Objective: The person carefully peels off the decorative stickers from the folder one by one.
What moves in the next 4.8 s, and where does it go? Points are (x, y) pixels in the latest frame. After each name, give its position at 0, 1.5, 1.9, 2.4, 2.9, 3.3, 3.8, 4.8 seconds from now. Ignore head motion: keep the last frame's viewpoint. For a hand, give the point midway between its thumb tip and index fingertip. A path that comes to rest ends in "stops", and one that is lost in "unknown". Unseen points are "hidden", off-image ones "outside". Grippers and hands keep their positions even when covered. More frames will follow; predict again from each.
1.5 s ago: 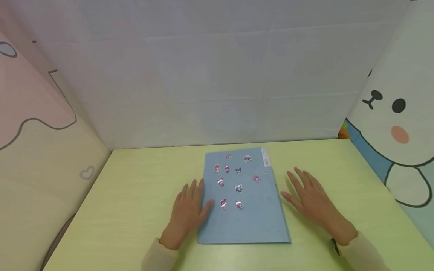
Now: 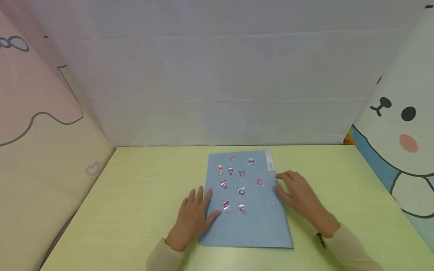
small round pink character sticker: (260, 182) (260, 182) (260, 182) (259, 182) (258, 183) (260, 183) (262, 181) (277, 178)
right hand: (275, 183) (259, 183) (259, 183) (259, 184) (258, 183) (259, 182) (263, 180) (279, 178)

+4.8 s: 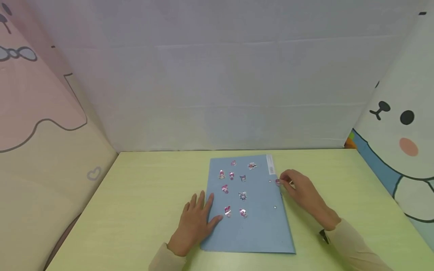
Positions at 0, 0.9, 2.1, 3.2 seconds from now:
small round pink character sticker: (278, 182) (295, 183) (303, 188) hidden
right hand: (279, 182) (296, 182) (303, 188) (292, 185)

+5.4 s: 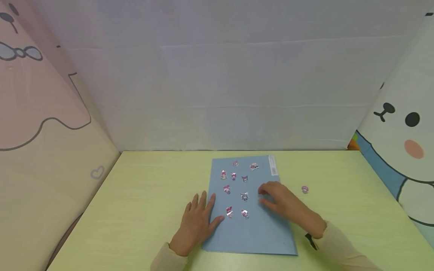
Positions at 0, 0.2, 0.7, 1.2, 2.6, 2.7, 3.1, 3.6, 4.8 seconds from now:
pink and white character sticker: (245, 214) (245, 214) (245, 214) (245, 214) (248, 213) (249, 213) (256, 210) (263, 207) (286, 201)
right hand: (259, 198) (256, 201) (249, 208) (245, 213) (247, 211) (248, 211) (254, 210) (262, 207) (285, 200)

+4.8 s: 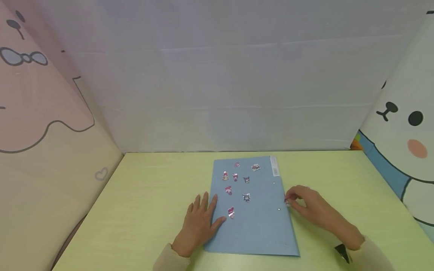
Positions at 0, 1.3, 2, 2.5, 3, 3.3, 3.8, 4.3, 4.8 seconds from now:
pink and white character sticker: (288, 202) (313, 206) (313, 204) hidden hidden hidden hidden hidden (313, 206)
right hand: (287, 201) (311, 205) (312, 205) (308, 204) (301, 200) (295, 199) (284, 198) (275, 198) (268, 200)

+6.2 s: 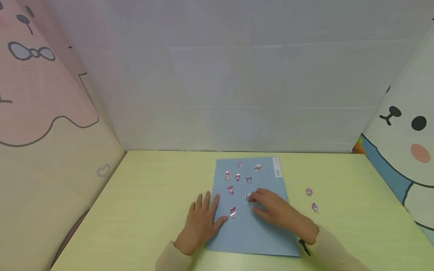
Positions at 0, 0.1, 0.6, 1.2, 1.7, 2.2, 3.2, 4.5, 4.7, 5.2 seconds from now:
tall pink and white character sticker: (233, 212) (233, 212) (233, 212) (233, 212) (233, 212) (233, 212) (233, 213) (240, 209) (244, 208) (256, 206)
right hand: (250, 206) (249, 207) (245, 209) (240, 211) (237, 212) (236, 213) (231, 213) (241, 206) (246, 206) (258, 203)

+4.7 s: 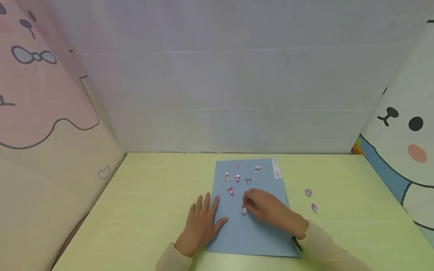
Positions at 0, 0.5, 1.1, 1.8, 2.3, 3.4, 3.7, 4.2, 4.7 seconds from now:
tall pink and white character sticker: (244, 209) (256, 207) (264, 208) (278, 204) (286, 202) (301, 201) stops
right hand: (245, 206) (257, 203) (265, 204) (278, 201) (287, 198) (300, 199) stops

